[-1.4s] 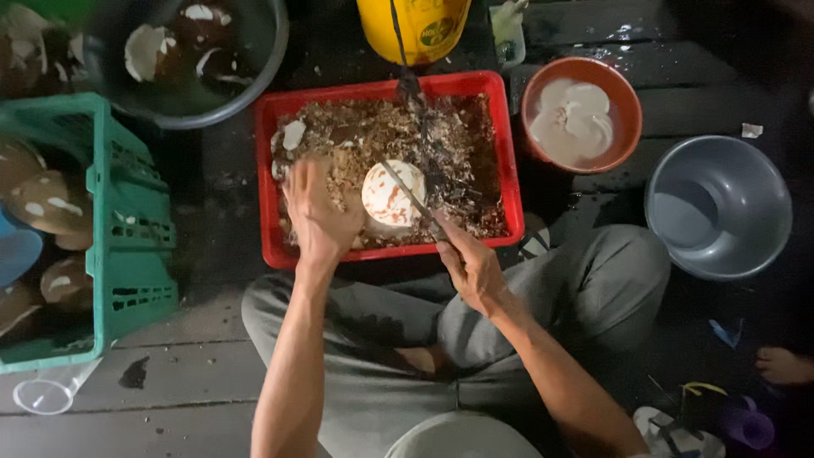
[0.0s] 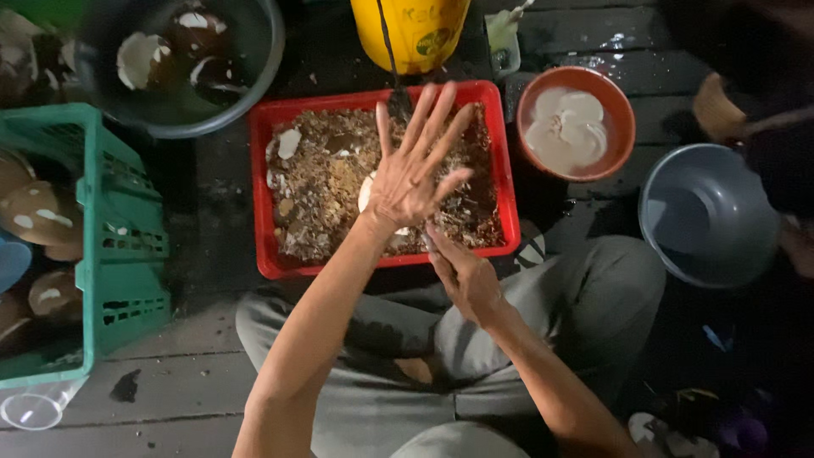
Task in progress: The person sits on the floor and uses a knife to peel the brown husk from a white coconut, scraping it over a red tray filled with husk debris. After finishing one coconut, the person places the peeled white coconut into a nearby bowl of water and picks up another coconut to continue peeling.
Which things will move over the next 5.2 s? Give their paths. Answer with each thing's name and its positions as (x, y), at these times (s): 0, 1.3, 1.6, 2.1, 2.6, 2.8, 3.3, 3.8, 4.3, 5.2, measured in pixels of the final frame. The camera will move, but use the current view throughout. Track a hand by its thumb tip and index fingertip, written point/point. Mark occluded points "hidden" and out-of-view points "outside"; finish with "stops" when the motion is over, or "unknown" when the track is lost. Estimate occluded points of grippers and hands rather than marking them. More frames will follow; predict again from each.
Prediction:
large knife with wooden handle: (429, 234) (440, 194) (439, 187) (449, 189) (463, 191) stops
peeled white coconut: (376, 196) (390, 198) (387, 199) (392, 206) (408, 211) (417, 210) (420, 199) (419, 180) (420, 190) (394, 191)
left hand: (479, 171)/(473, 105) (390, 207)/(359, 184) (387, 213)/(356, 184) (398, 229)/(375, 175) (398, 220)/(392, 172) (402, 217)/(397, 169) (391, 206)/(393, 165) (395, 199)/(386, 152) (406, 199)/(395, 159) (366, 204)/(364, 161)
right hand: (432, 255)/(431, 226) (488, 240)/(475, 215) (463, 206)/(455, 180) (402, 247)/(379, 184) (413, 226)/(402, 173) (426, 213)/(414, 171) (501, 134)/(495, 134) (513, 130)/(515, 118) (433, 211)/(434, 169) (566, 112)/(610, 88)

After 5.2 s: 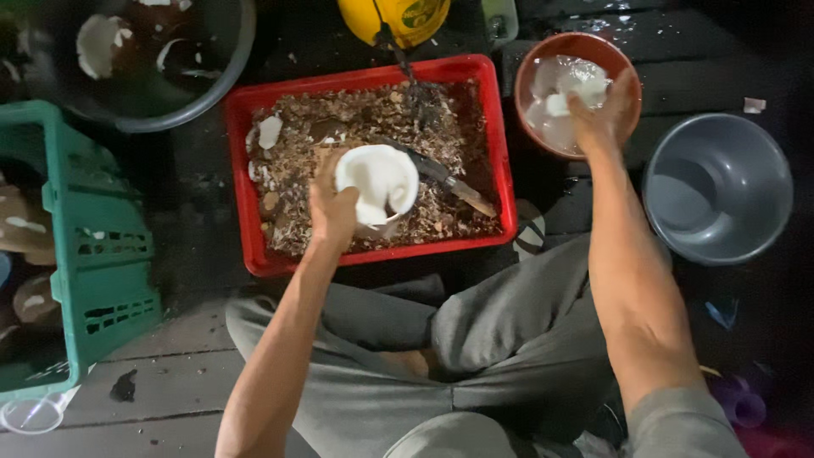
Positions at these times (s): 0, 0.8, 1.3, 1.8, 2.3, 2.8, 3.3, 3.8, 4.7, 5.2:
peeled white coconut: (376, 183) (379, 201) (366, 181) (397, 179) (399, 198) (422, 174) (431, 164) (603, 84) (627, 112) (606, 100)
white coconut piece: (560, 104) (577, 127) hidden hidden hidden hidden hidden hidden hidden hidden
white coconut piece: hidden (441, 179) (572, 114) (585, 117) (585, 117) (585, 117) (585, 117) hidden hidden hidden
brown-skinned coconut: (158, 14) (158, 14) (158, 14) (158, 14) (158, 14) (158, 14) (158, 14) (158, 14) (197, 19) (191, 4)
left hand: (351, 196)/(347, 151) (367, 202)/(369, 174) (362, 169)/(343, 180) (388, 175)/(378, 167) (387, 200)/(376, 184) (410, 185)/(394, 158) (406, 159)/(413, 137) (251, 67)/(218, 49) (202, 19)/outside (225, 29)/outside
right hand: (560, 90)/(607, 62) (427, 175)/(430, 147) (584, 88)/(580, 90) (408, 179)/(416, 178) (397, 204)/(400, 200) (412, 184)/(413, 184) (431, 160)/(414, 164) (623, 76)/(594, 79) (653, 100)/(647, 91) (528, 43)/(526, 38)

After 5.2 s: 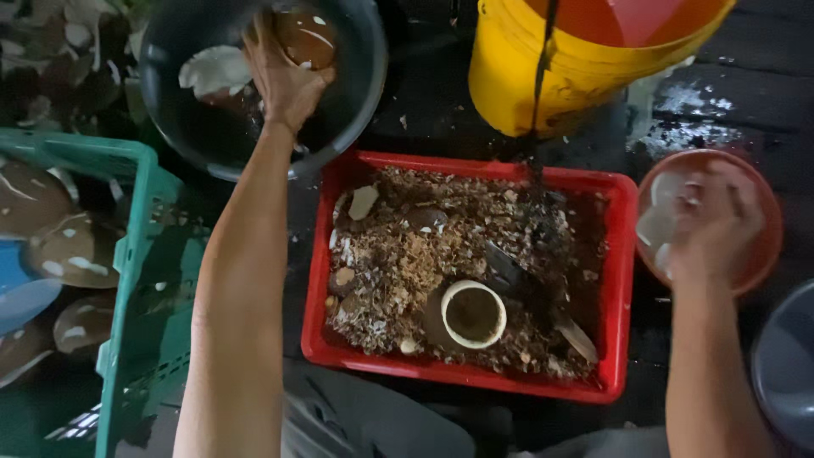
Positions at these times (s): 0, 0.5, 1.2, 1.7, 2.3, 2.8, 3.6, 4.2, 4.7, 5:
large knife with wooden handle: (541, 300) (541, 300) (541, 300) (541, 300) (551, 296) (559, 293) (628, 260) (644, 315) stops
peeled white coconut: (748, 225) (729, 201) stops
brown-skinned coconut: (303, 41) (288, 45) (313, 41) (293, 52) (491, 293) (510, 327) (493, 361) (494, 345) (496, 340) (500, 340)
small dark peeling knife: hidden hidden hidden hidden hidden hidden (582, 351) (582, 351) (583, 349) (547, 356)
left hand: (332, 69)/(264, 5) (274, 24)/(228, 25) (223, 3)/(266, 23) (237, 29)/(250, 31) (525, 367)/(448, 237) (521, 361)/(485, 273) (522, 382)/(451, 323) (510, 380)/(468, 286) (515, 363)/(471, 286) (521, 367)/(477, 288)
right hand: (715, 183)/(711, 175) (389, 119)/(372, 92) (324, 60)/(310, 60) (330, 55)/(330, 20) (561, 273)/(498, 245) (564, 330)/(593, 308) (613, 264)/(633, 253) (578, 293)/(585, 271) (561, 339)/(553, 294) (536, 340)/(531, 309)

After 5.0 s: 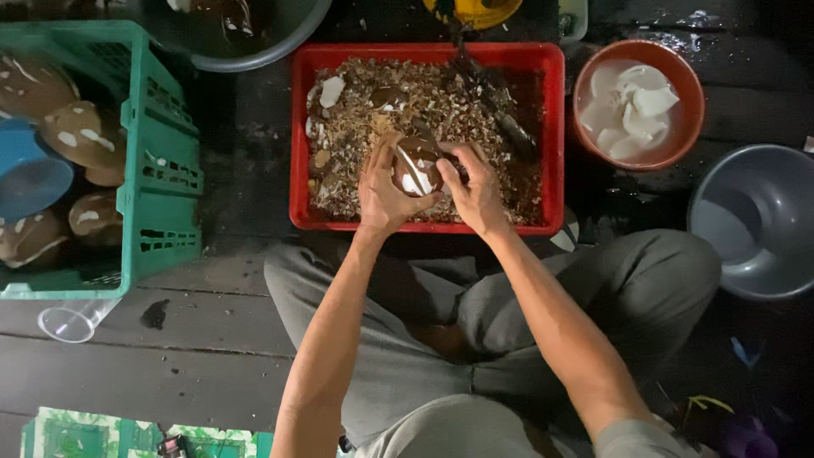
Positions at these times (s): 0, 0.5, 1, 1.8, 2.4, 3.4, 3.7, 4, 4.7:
small dark peeling knife: (439, 153) (394, 137) (389, 151) (383, 159) (400, 141) (399, 147) (406, 136) (413, 123) (459, 159)
left hand: (439, 197)/(398, 135) (434, 186)/(398, 136) (434, 180)/(409, 153) (439, 179)/(397, 136) (435, 185)/(406, 139) (435, 186)/(405, 141) (435, 191)/(405, 138) (434, 190)/(408, 142) (442, 195)/(383, 110)
right hand: (442, 163)/(441, 147) (409, 148)/(412, 143) (419, 161)/(420, 155) (414, 169)/(414, 159) (419, 156)/(420, 154) (426, 158)/(424, 151) (434, 153)/(430, 145) (434, 144)/(433, 138) (462, 142)/(460, 137)

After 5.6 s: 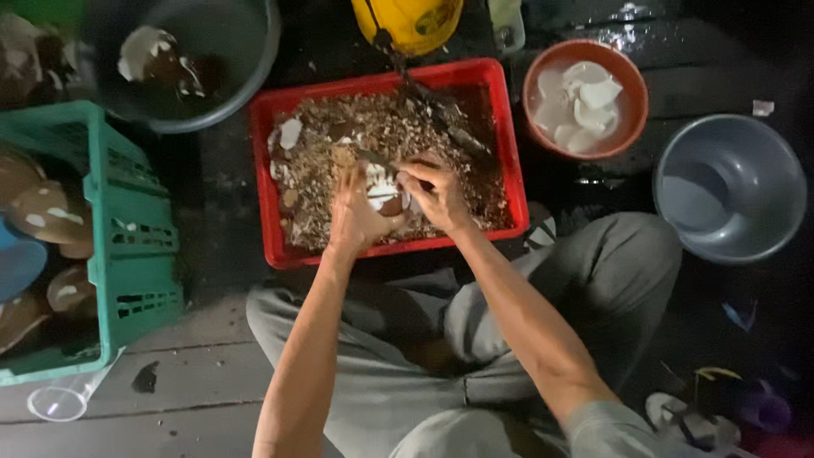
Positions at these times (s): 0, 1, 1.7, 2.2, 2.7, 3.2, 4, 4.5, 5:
brown-skinned coconut: (383, 191) (384, 186) (383, 190) (386, 190) (388, 196) (386, 184) (389, 179) (391, 176) (394, 184)
small dark peeling knife: (379, 160) (377, 152) (421, 149) (363, 161) (361, 174) (382, 160) (375, 168) (398, 165) (425, 159)
left hand: (409, 206)/(371, 158) (410, 205)/(366, 154) (404, 229)/(369, 148) (418, 209)/(376, 154) (415, 213)/(383, 165) (415, 205)/(373, 157) (412, 203)/(376, 142) (414, 198)/(369, 146) (419, 210)/(352, 145)
right hand: (396, 176)/(391, 165) (392, 173)/(387, 168) (432, 163)/(424, 160) (386, 162)/(386, 152) (389, 178)/(388, 176) (406, 171)/(402, 158) (400, 183)/(399, 172) (406, 167)/(398, 157) (420, 152)/(413, 146)

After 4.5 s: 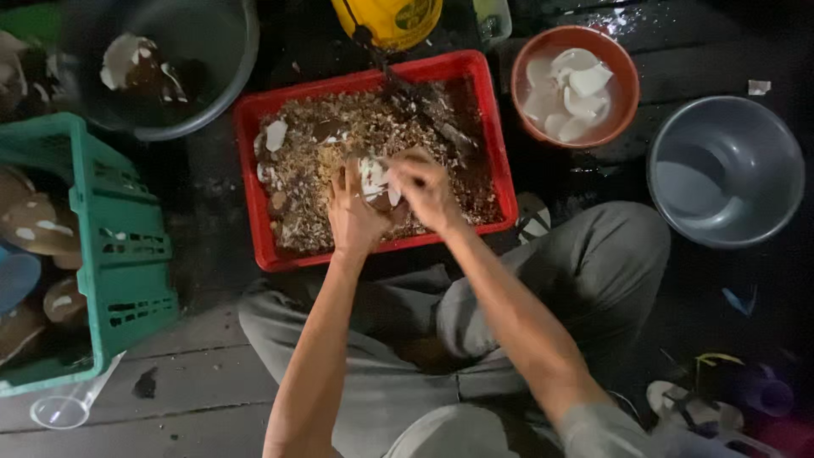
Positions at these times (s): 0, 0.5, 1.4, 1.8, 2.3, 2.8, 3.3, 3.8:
small dark peeling knife: (382, 172) (408, 164) (383, 160) (361, 157) (364, 163) (352, 186) (362, 176) (412, 162)
left hand: (400, 204)/(351, 155) (404, 216)/(334, 155) (406, 209)/(342, 163) (417, 210)/(365, 157) (415, 212)/(363, 166) (398, 204)/(357, 161) (400, 207)/(352, 160) (412, 220)/(346, 151)
right hand: (389, 173)/(382, 164) (402, 158)/(396, 152) (399, 168)/(396, 163) (385, 169)/(387, 166) (394, 173)/(390, 170) (385, 187)/(385, 178) (393, 186)/(390, 174) (420, 163)/(416, 157)

